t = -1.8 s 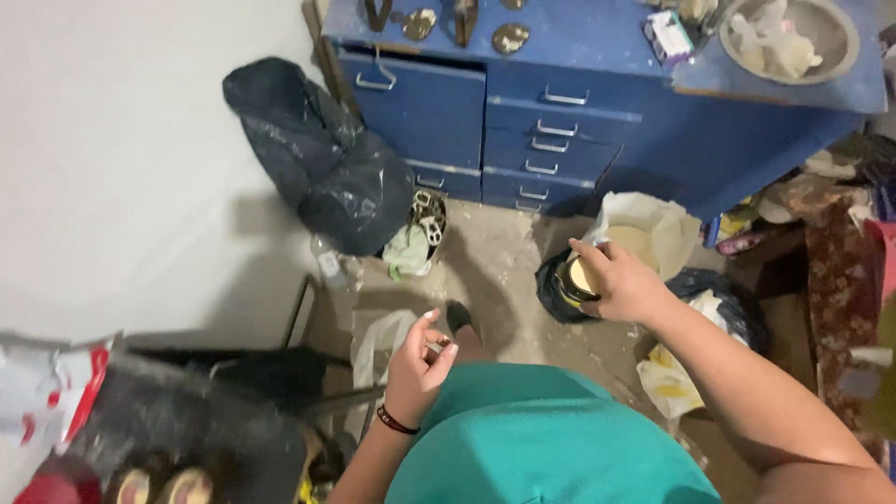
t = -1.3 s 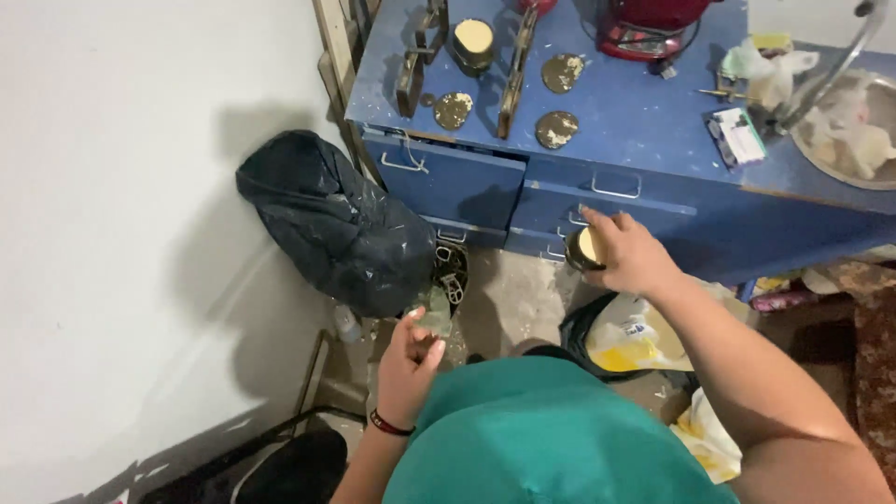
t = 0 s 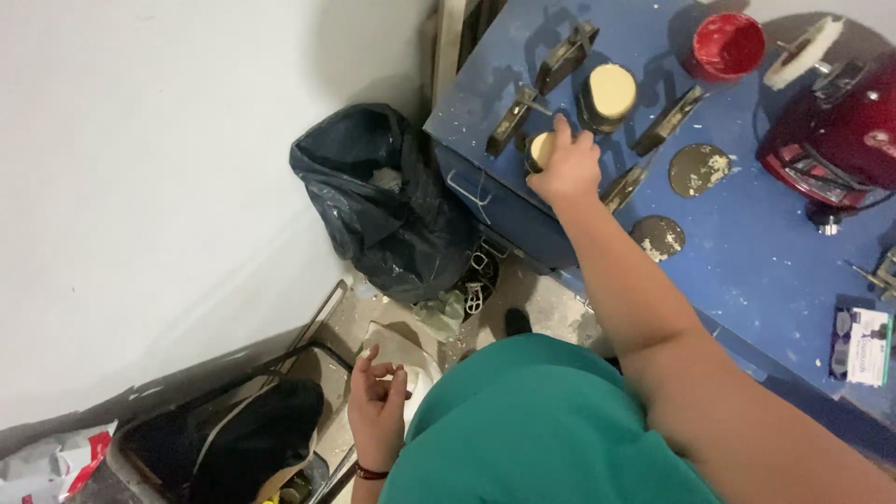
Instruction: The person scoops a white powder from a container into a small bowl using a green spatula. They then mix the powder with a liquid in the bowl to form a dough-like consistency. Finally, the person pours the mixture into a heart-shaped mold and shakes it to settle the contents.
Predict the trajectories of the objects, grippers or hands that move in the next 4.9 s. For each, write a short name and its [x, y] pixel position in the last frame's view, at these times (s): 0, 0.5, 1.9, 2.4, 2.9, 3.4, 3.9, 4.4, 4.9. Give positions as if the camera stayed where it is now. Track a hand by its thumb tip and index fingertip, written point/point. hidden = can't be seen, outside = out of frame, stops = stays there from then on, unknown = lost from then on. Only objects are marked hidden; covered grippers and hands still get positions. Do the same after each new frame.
left hand: [399, 371]/[380, 351] [412, 379]/[387, 354] outside outside outside outside outside outside outside
right hand: [528, 180]/[560, 117] [504, 227]/[528, 148] outside outside outside outside outside outside outside

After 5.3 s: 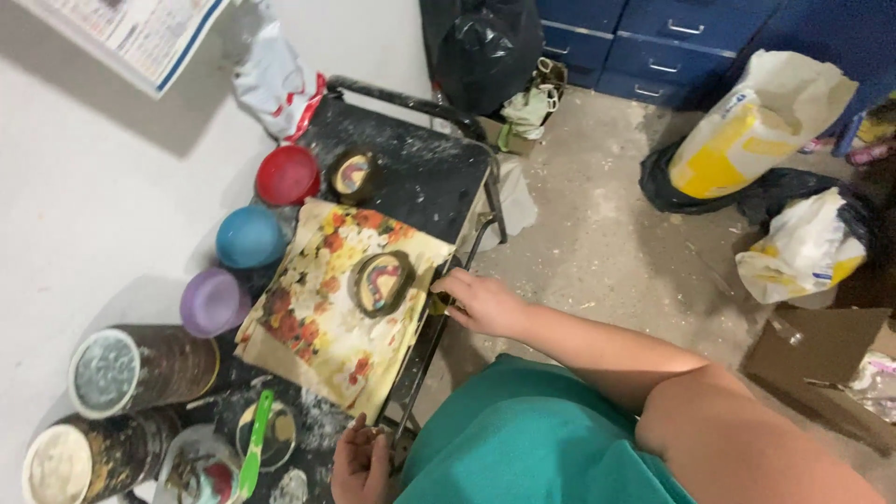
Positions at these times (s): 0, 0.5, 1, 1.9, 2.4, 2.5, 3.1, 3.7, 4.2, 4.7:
metal flask with pink dental mold: [382, 283] [382, 283] [382, 283] [378, 294] [374, 298] [374, 298] [375, 300] [378, 287] stops
left hand: [380, 435]/[364, 420] [417, 393]/[394, 376] [416, 381]/[400, 368] [357, 424]/[341, 407] [355, 410]/[339, 395] [357, 409]/[341, 391] [366, 397]/[346, 383] [497, 229]/[477, 223] [589, 123]/[566, 119] [567, 142]/[545, 140]
right hand: [449, 310]/[434, 291] [492, 286]/[479, 264] [492, 281]/[476, 259] [411, 308]/[351, 290] [402, 306]/[348, 285] [403, 310]/[349, 284] [406, 314]/[348, 284] [543, 185]/[516, 149] [649, 132]/[636, 120] [602, 128]/[588, 115]

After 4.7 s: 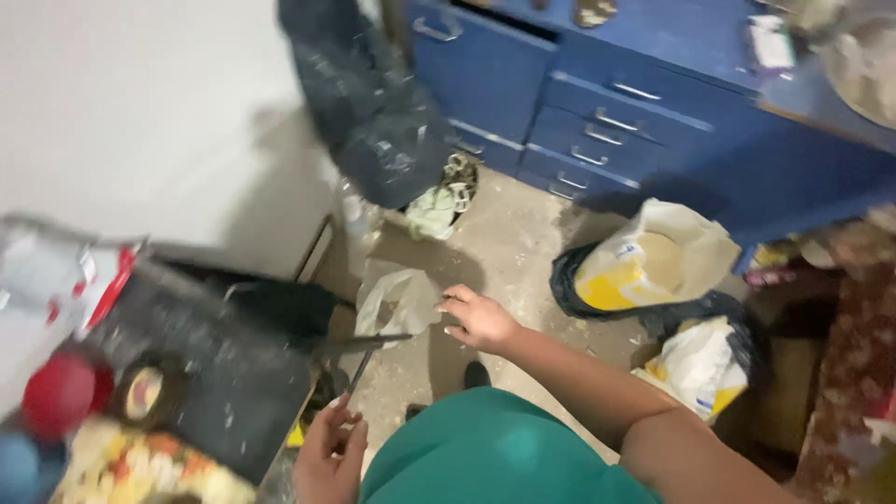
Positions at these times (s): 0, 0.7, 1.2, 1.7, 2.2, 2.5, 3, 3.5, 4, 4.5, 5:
left hand: [360, 421]/[347, 398] outside outside outside outside outside outside outside outside outside outside
right hand: [448, 331]/[439, 310] outside outside outside outside outside outside outside outside outside outside

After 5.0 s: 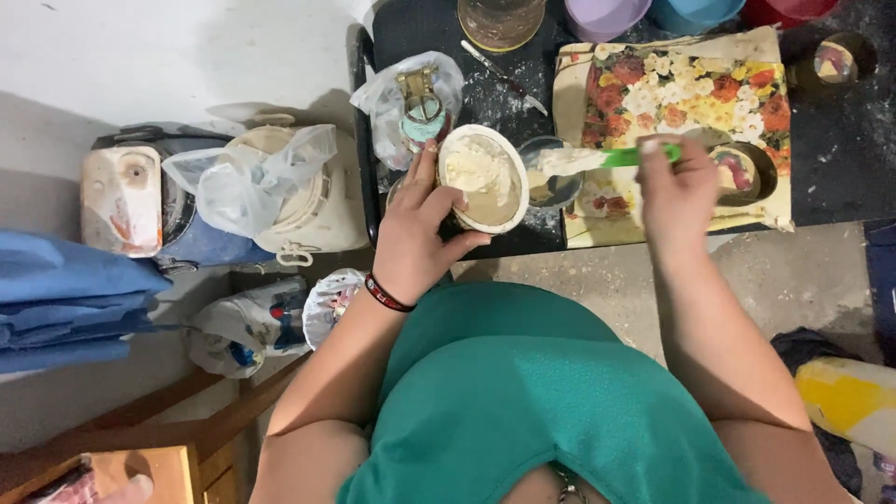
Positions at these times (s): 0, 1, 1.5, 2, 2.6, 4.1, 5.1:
green spatula: [610, 158] [530, 199] [564, 176] [570, 180] [518, 207] [580, 182] [577, 189]
tall canister of cream powder: [473, 181] [479, 194] [480, 192] [475, 184] [480, 196] [462, 182] outside
left hand: [488, 235]/[459, 206] [502, 252]/[477, 222] [505, 250]/[478, 218] [491, 240]/[464, 212] [508, 254]/[483, 223] [474, 239]/[443, 213] [304, 18]/outside
right hand: [649, 148]/[638, 146] [547, 180]/[543, 180] [613, 159]/[606, 159] [599, 204]/[586, 193] [532, 188]/[527, 190] [588, 187]/[584, 174] [574, 186]/[556, 198]

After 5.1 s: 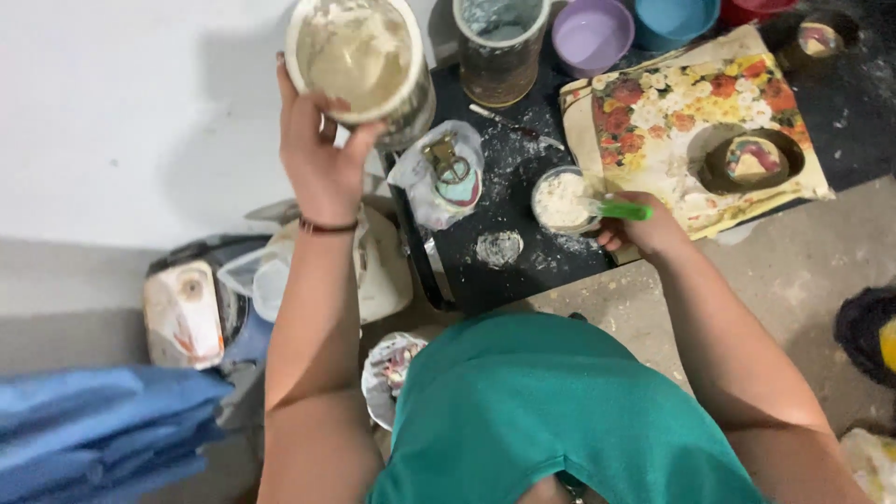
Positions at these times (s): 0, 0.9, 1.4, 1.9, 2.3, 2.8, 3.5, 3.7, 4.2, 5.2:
green spatula: [616, 209] [590, 231] [590, 231] [590, 231] [590, 231] [590, 231] [590, 231] [590, 231] [590, 231] [618, 197]
tall canister of cream powder: [360, 63] [410, 77] stops
purple bowl: [592, 35] [585, 42] [610, 85] [615, 159] [614, 169] [613, 162] [624, 124] [620, 68] [589, 23] [580, 56]
left hand: [374, 127]/[344, 114] [453, 137]/[411, 107] [522, 218]/[510, 204] [514, 216]/[507, 198] [533, 244]/[515, 207] [532, 257]/[516, 217] [524, 255]/[500, 217] [515, 257]/[493, 222] [500, 264]/[479, 235] [571, 236]/[538, 168]
right hand: [611, 206]/[597, 221] [588, 87]/[595, 73] [625, 131]/[637, 110] [639, 204]/[645, 183] [638, 214]/[642, 200] [638, 206]/[641, 195] [641, 169]/[653, 155] [623, 115]/[643, 113] [585, 71]/[600, 43] [593, 208]/[589, 193]

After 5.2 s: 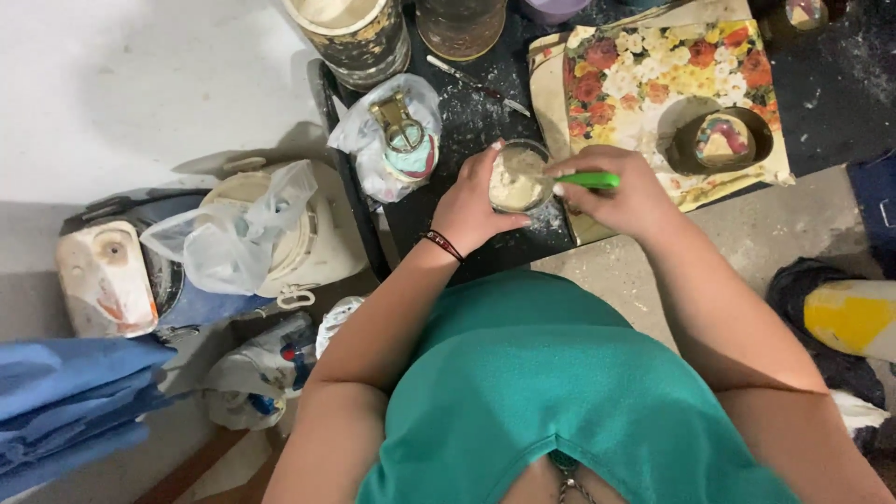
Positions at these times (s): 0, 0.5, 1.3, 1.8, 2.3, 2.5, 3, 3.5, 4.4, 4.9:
green spatula: [581, 179] [558, 163] [552, 181] [560, 186] [569, 187] [539, 172] [540, 176] [556, 189] [570, 236] [576, 194]
small clear mixing bowl: [519, 176] [520, 175] [521, 174] [521, 172] [522, 174] [516, 176] [516, 173] [521, 174] [539, 177] [538, 173]
left hand: [530, 218]/[499, 140] [530, 216]/[498, 142] [525, 207]/[506, 156] [528, 210]/[505, 148] [527, 212]/[503, 152] [529, 209]/[502, 154] [527, 212]/[500, 152] [526, 212]/[502, 153] [528, 213]/[530, 130] [540, 216]/[536, 126]
right hand: [554, 191]/[550, 174] [535, 176]/[527, 164] [534, 192]/[526, 182] [542, 193]/[530, 186] [548, 195]/[538, 186] [508, 180]/[501, 173] [516, 188]/[507, 176] [530, 197]/[528, 184] [564, 251]/[550, 229] [587, 194]/[583, 185]

